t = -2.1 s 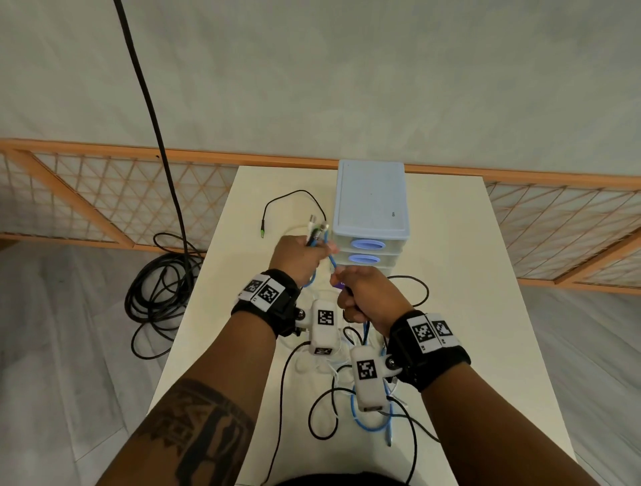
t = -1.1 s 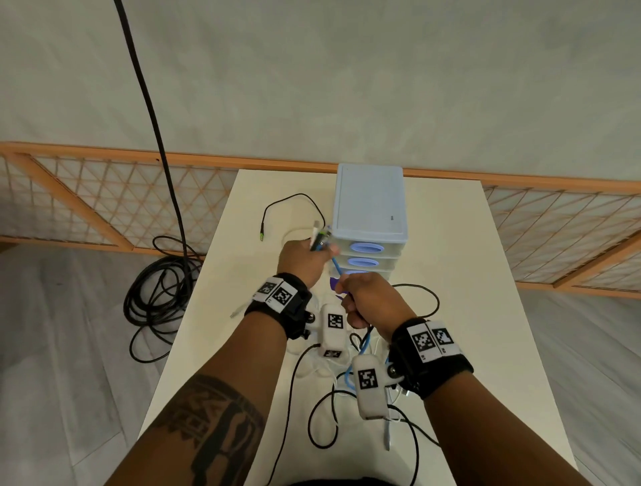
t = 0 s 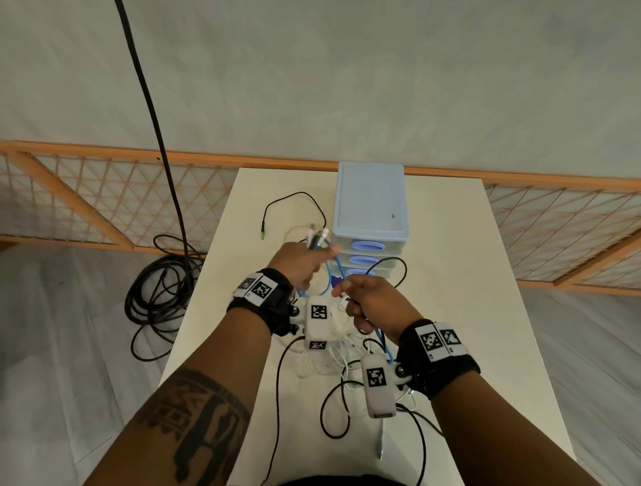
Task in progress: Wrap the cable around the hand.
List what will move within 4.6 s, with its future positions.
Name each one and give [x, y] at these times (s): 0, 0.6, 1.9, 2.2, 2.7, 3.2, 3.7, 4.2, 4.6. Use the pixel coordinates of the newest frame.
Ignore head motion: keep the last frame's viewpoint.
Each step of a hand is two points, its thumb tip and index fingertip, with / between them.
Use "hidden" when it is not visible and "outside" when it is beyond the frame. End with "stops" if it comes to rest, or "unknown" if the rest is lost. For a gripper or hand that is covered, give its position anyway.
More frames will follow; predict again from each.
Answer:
bundle of blue, black and white cables: [319, 246] [324, 242] [308, 237] [311, 241] [302, 241] [303, 240] [301, 191] [283, 241] [286, 244]
left hand: [336, 244]/[327, 259] [344, 258]/[336, 266] [313, 234]/[305, 254] [298, 235]/[312, 253] [307, 247]/[315, 255] [330, 255]/[333, 259] [312, 187]/[304, 180] [302, 239]/[295, 263] [307, 242]/[299, 263]
right hand: [349, 285]/[337, 299] [350, 280]/[336, 294] [339, 297]/[329, 294] [337, 264]/[346, 288] [319, 228]/[316, 220] [324, 235]/[312, 240] [369, 312]/[362, 320] [359, 321]/[349, 323] [337, 334]/[343, 338]

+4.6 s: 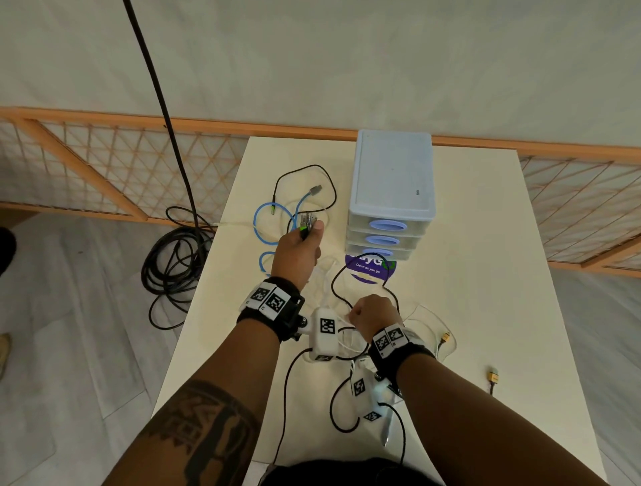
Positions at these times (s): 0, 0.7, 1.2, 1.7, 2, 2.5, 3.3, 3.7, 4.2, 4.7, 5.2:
bundle of blue, black and white cables: [298, 222] [301, 220] [304, 219] [313, 221] [316, 221] [308, 213] [308, 223] [308, 220] [299, 213] [292, 210] [293, 211]
left hand: [321, 221]/[312, 244] [319, 223]/[314, 243] [327, 228]/[322, 243] [344, 232]/[339, 248] [341, 233]/[338, 248] [332, 217]/[317, 233] [341, 234]/[329, 251] [338, 233]/[330, 244] [323, 221]/[318, 226] [317, 209]/[301, 229] [315, 218]/[299, 233]
right hand: [351, 316]/[357, 320] [421, 236]/[419, 244] [422, 186]/[422, 179] [351, 245]/[349, 240] [343, 247]/[347, 246] [341, 269]/[348, 291] [345, 246]/[331, 265] [347, 254]/[333, 269] [351, 264]/[334, 277] [353, 266]/[336, 282] [351, 263]/[340, 281]

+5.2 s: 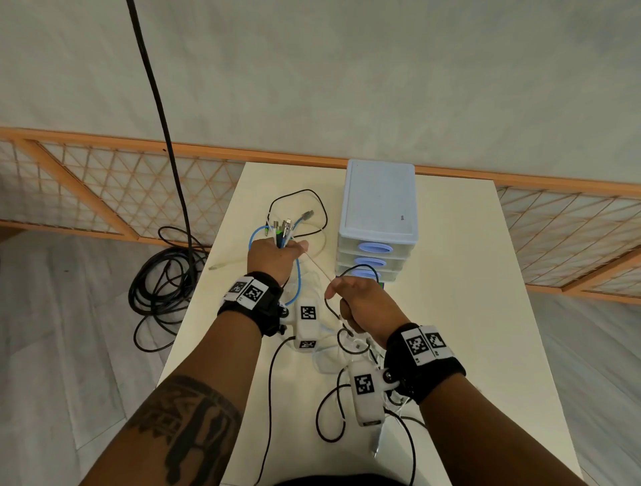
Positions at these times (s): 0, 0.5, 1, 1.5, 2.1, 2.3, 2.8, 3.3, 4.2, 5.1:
bundle of blue, black and white cables: [286, 233] [298, 245] [282, 233] [273, 237] [278, 240] [276, 245] [281, 242] [291, 244] [300, 244] [309, 244]
left hand: [307, 240]/[292, 254] [328, 259]/[321, 274] [293, 233]/[284, 255] [275, 240]/[278, 255] [288, 247]/[288, 267] [286, 260]/[286, 277] [271, 277]/[272, 294] [287, 266]/[287, 282] [297, 273]/[296, 287] [318, 275]/[318, 290]
right hand: [340, 283]/[329, 300] [345, 292]/[336, 303] [339, 290]/[324, 300] [321, 246]/[328, 215] [307, 242]/[286, 277] [297, 222]/[267, 257] [306, 193]/[285, 214] [336, 319]/[330, 327] [346, 327]/[363, 329] [320, 298]/[320, 296]

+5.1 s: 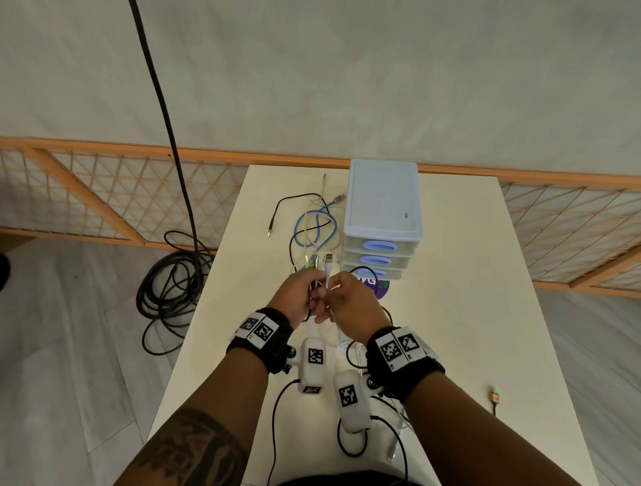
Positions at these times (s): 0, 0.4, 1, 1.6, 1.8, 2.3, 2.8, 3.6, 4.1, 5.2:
left hand: [324, 274]/[324, 288] [330, 278]/[324, 288] [298, 255]/[302, 262] [344, 277]/[319, 302] [336, 257]/[328, 281] [336, 269]/[316, 283] [337, 272]/[317, 282] [315, 247]/[307, 259] [325, 257]/[315, 263] [331, 273]/[314, 279]
right hand: [327, 297]/[327, 294] [326, 293]/[333, 298] [323, 300]/[331, 327] [343, 287]/[337, 300] [340, 279]/[335, 294] [340, 284]/[327, 296] [341, 282]/[329, 296] [343, 294]/[331, 305] [344, 291]/[331, 305] [340, 286]/[340, 307]

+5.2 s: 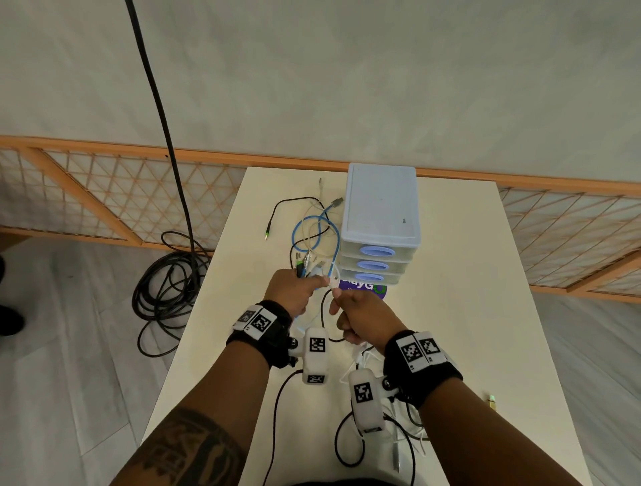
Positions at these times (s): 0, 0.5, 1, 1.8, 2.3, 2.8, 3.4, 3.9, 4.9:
bundle of blue, black and white cables: [312, 250] [302, 245] [314, 251] [311, 250] [311, 249] [301, 248] [297, 244] [302, 240] [304, 245]
left hand: [328, 279]/[310, 285] [295, 243]/[285, 265] [332, 286]/[315, 290] [326, 269]/[314, 282] [316, 264]/[313, 276] [287, 253]/[289, 278] [295, 253]/[287, 276] [300, 233]/[288, 262] [308, 253]/[299, 271]
right hand: [336, 293]/[336, 313] [344, 314]/[343, 331] [335, 304]/[330, 320] [342, 304]/[333, 320] [346, 300]/[333, 308] [341, 290]/[339, 300] [319, 254]/[317, 240] [364, 317]/[351, 321] [351, 343]/[358, 346]

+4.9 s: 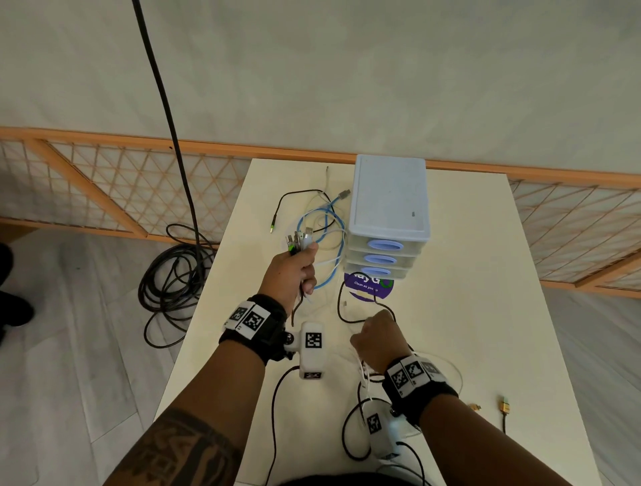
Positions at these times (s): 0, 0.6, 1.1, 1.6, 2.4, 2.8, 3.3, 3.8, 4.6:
left hand: [315, 247]/[306, 264] [326, 246]/[317, 263] [339, 260]/[333, 268] [329, 245]/[332, 257] [344, 242]/[321, 267] [329, 254]/[330, 278] [338, 245]/[325, 260] [331, 241]/[319, 254] [323, 232]/[322, 247]
right hand: [358, 337]/[365, 340] [366, 265]/[363, 274] [350, 277]/[343, 283] [343, 285]/[342, 299] [351, 280]/[350, 291] [362, 273]/[352, 280] [349, 277]/[335, 290] [351, 278]/[341, 294] [350, 288]/[343, 305]

